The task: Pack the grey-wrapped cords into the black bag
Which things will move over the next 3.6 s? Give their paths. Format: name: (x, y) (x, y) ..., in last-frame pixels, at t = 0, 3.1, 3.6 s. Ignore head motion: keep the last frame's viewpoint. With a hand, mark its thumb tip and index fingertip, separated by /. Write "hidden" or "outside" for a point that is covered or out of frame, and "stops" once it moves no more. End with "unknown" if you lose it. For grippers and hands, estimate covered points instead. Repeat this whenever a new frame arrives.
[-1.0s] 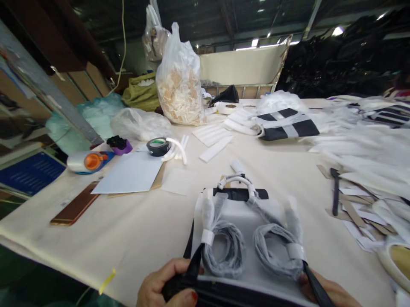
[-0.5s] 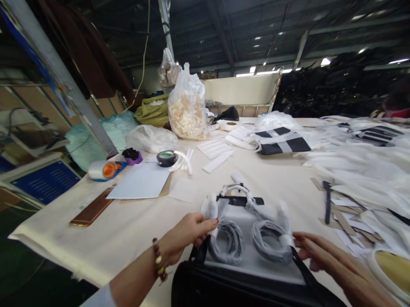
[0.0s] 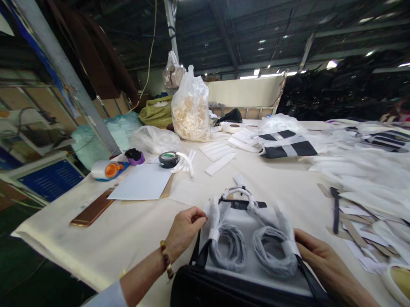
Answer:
black bag: (247, 269) (248, 275) (254, 286)
grey-wrapped coiled cord: (227, 246) (229, 239) (225, 234)
grey-wrapped coiled cord: (275, 251) (275, 251) (269, 242)
left hand: (210, 215)/(208, 219) (230, 236)/(232, 215) (225, 238)/(231, 224)
right hand: (284, 242)/(277, 235) (272, 252)/(259, 234) outside/(293, 270)

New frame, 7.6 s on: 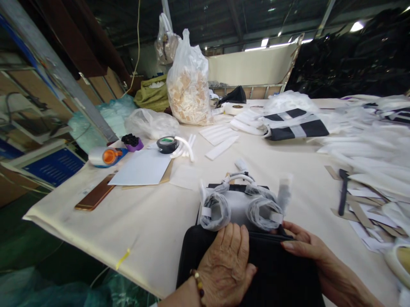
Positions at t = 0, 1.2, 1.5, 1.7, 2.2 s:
black bag: (247, 252) (239, 238) (238, 236) (238, 236) (238, 244)
grey-wrapped coiled cord: (215, 211) (212, 218) (210, 223) (210, 223) (209, 215)
grey-wrapped coiled cord: (264, 213) (266, 223) (266, 226) (265, 226) (263, 219)
left hand: (253, 267)/(247, 231) (264, 257)/(248, 218) (246, 239)/(244, 221) (254, 248)/(245, 221) (255, 244)/(245, 212)

